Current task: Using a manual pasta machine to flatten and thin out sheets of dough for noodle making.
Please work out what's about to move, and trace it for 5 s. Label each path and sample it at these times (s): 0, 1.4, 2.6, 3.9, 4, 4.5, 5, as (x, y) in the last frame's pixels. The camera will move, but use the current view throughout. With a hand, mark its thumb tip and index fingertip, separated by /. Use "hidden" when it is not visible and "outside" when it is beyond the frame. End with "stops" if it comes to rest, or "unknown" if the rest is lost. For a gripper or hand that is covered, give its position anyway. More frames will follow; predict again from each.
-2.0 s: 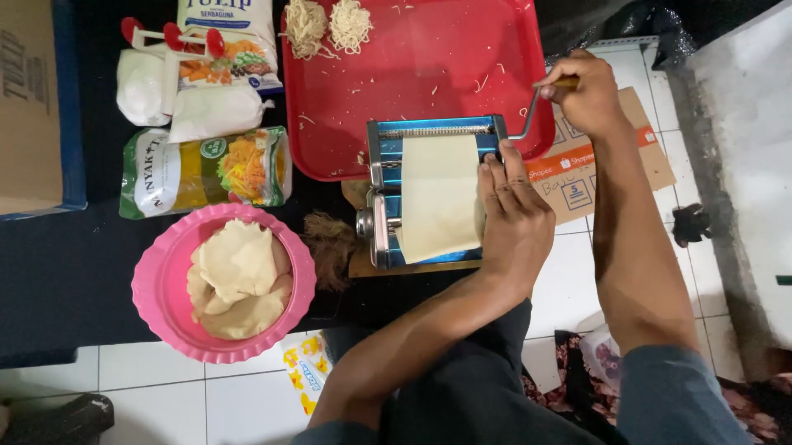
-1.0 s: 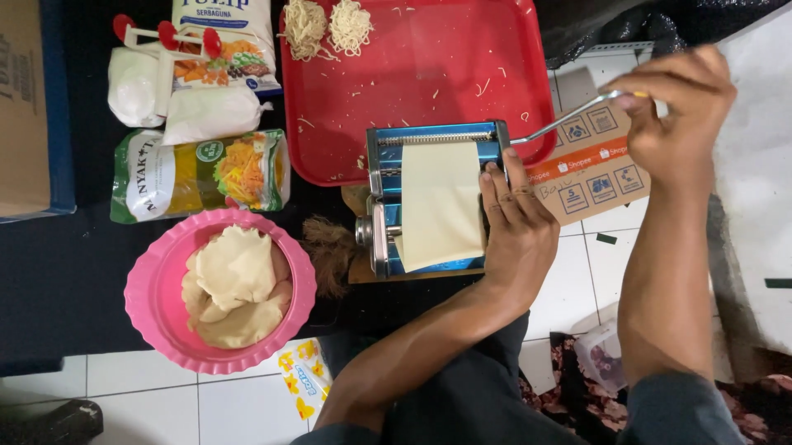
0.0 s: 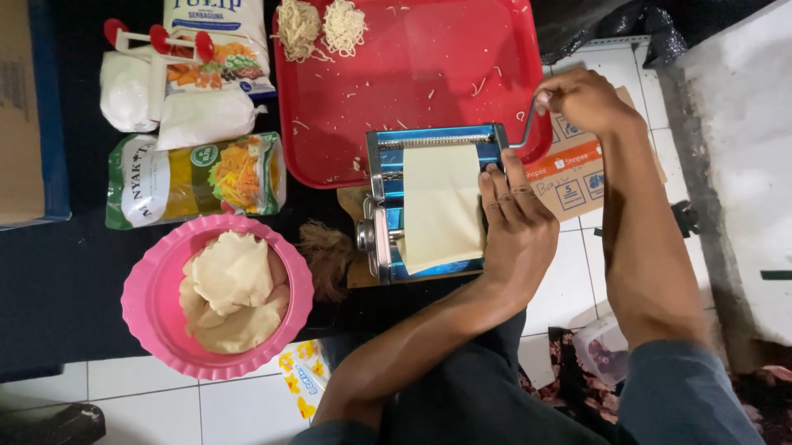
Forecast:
pasta machine crank with yellow grip: (541, 96) (605, 69) (538, 96) (578, 60) (567, 60) (534, 149) (577, 207)
right hand: (545, 98)/(539, 116) (596, 56)/(593, 74) (533, 86)/(538, 117) (578, 67)/(574, 70) (567, 68)/(561, 67) (534, 152)/(530, 159) (593, 217)/(579, 214)

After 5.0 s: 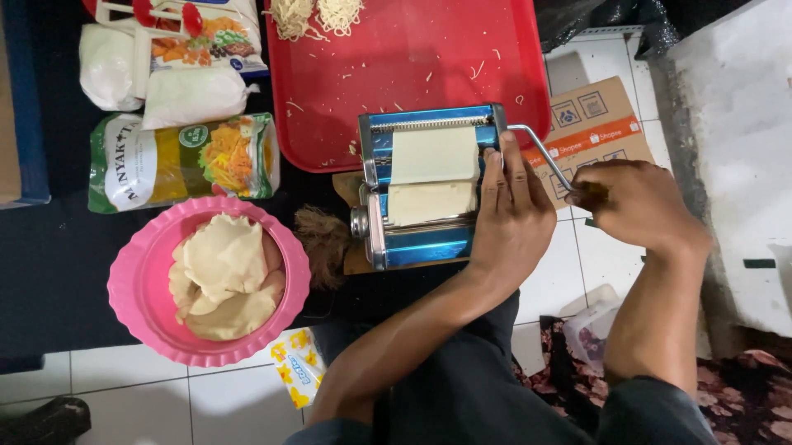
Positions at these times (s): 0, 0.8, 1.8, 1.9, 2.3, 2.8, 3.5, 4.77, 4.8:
left hand: (532, 179)/(522, 160) (417, 219)/(406, 183) (403, 200)/(401, 185) (404, 205)/(401, 184) (412, 225)/(419, 206) (407, 217)/(413, 205) (406, 221)/(405, 203) (436, 226)/(423, 205) (436, 224)/(423, 208)
right hand: (590, 201)/(576, 198) (440, 219)/(446, 189) (441, 192)/(439, 196) (447, 196)/(440, 198) (447, 229)/(450, 239) (438, 216)/(444, 216) (421, 274)/(432, 243) (498, 219)/(491, 216) (498, 216)/(490, 213)

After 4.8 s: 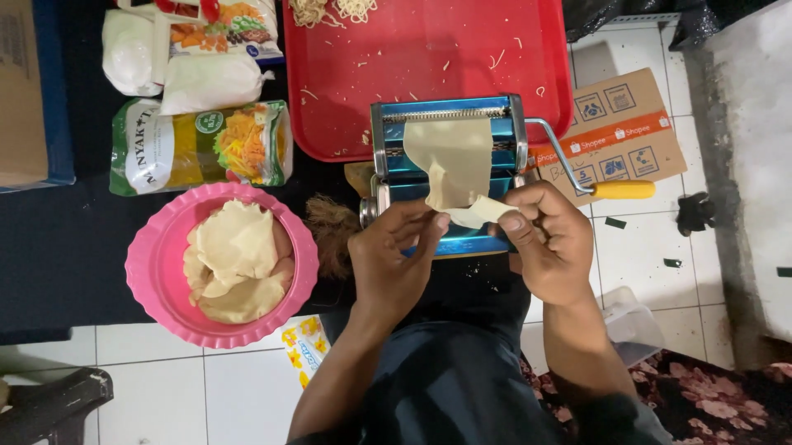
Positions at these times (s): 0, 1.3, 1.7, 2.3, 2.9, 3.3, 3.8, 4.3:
pale dough sheet: (452, 176) (453, 188) (451, 234) (451, 240) (442, 219) (434, 209) (438, 196) (442, 192)
left hand: (446, 218)/(434, 201) (428, 209)/(442, 220) (446, 180)/(457, 180) (454, 271)/(422, 217) (444, 306)/(405, 263) (431, 320)/(423, 306) (423, 189)/(399, 199) (431, 178)/(413, 174)
right hand: (511, 212)/(503, 209) (516, 264)/(509, 263) (477, 379)/(470, 372) (491, 414)/(493, 406) (457, 239)/(449, 209) (445, 197)/(439, 205) (443, 200)/(444, 211) (445, 202)/(443, 212)

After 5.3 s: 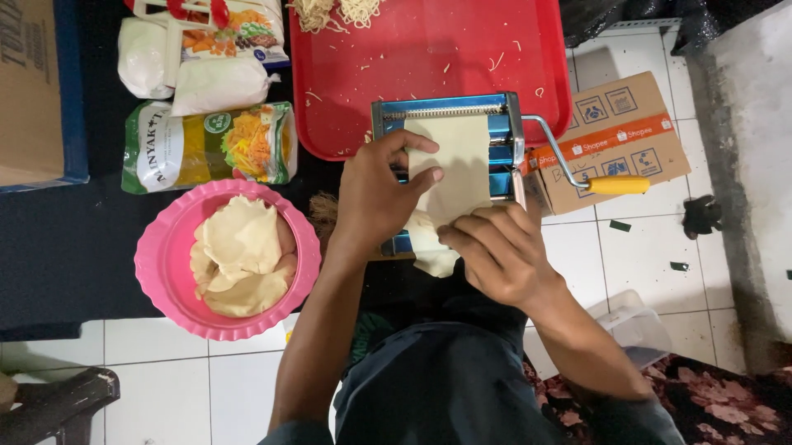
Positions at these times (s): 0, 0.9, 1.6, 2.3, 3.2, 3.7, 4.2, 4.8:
pale dough sheet: (448, 193) (447, 200) (448, 247) (462, 247) (458, 270) (478, 155) (476, 135) (446, 185)
left hand: (434, 171)/(435, 143) (445, 269)/(426, 252) (457, 358)/(448, 369) (477, 413)/(461, 410) outside (462, 297)/(451, 298) (433, 220)/(420, 196) (422, 217)/(410, 212)
right hand: (456, 231)/(444, 239) (455, 272)/(451, 267) (466, 242)/(485, 218) (466, 197)/(486, 174) (518, 242)/(460, 209) (569, 75)/(521, 30) (573, 106)/(516, 61) (494, 234)/(482, 200)

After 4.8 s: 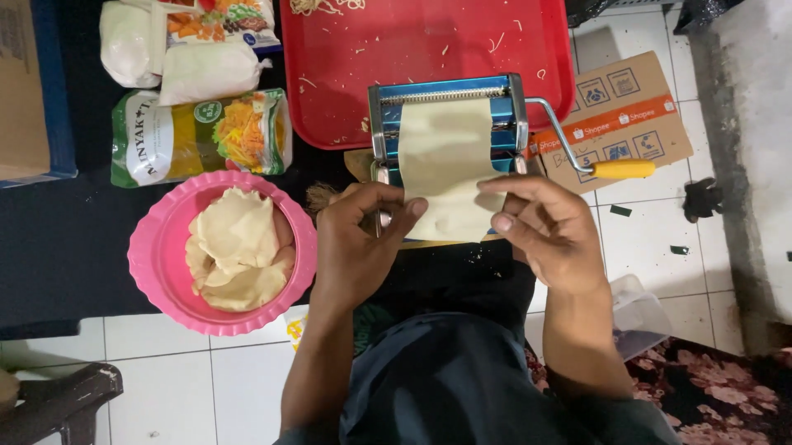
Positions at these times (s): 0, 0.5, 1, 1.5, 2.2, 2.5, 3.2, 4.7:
pasta machine crank with yellow grip: (594, 171) (594, 171) (599, 176) (617, 168) (660, 58) (624, 1) (549, 75) (579, 20)
left hand: (427, 206)/(414, 202) (460, 220)/(445, 206) (419, 76)/(430, 76) (458, 77)/(455, 76) (462, 78)/(456, 82) (462, 78)/(452, 84) (458, 82)/(452, 77) (459, 83)/(445, 92)
right hand: (502, 223)/(489, 188) (594, 173)/(608, 150) (594, 171)/(588, 167) (622, 157)/(606, 167) (674, 35)/(651, 51) outside/(614, 1) (552, 83)/(537, 79) (568, 30)/(562, 25)

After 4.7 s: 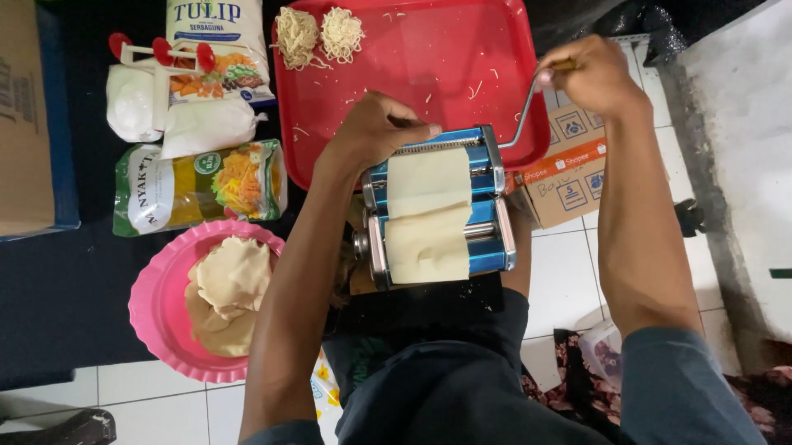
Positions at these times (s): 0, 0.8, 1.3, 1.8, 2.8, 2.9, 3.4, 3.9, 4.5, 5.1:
pasta machine crank with yellow grip: (547, 69) (543, 87) (543, 87) (543, 87) (543, 87) (543, 87) (530, 96) (534, 185) (603, 138) (561, 57)
left hand: (440, 133)/(427, 140) (414, 225)/(384, 232) (412, 245)/(395, 243) (434, 269)/(426, 262) (436, 288)/(441, 272) (446, 281)/(441, 266) (526, 214)/(515, 177) (521, 206)/(509, 174) (526, 193)/(511, 172) (514, 197)/(505, 196)
right hand: (538, 78)/(532, 73) (500, 201)/(493, 211) (470, 202)/(473, 200) (462, 201)/(465, 183) (541, 128)/(549, 110) (551, 112)/(552, 78) (544, 96)/(524, 102) (538, 189)/(531, 189) (605, 125)/(606, 134) (555, 65)/(549, 59)

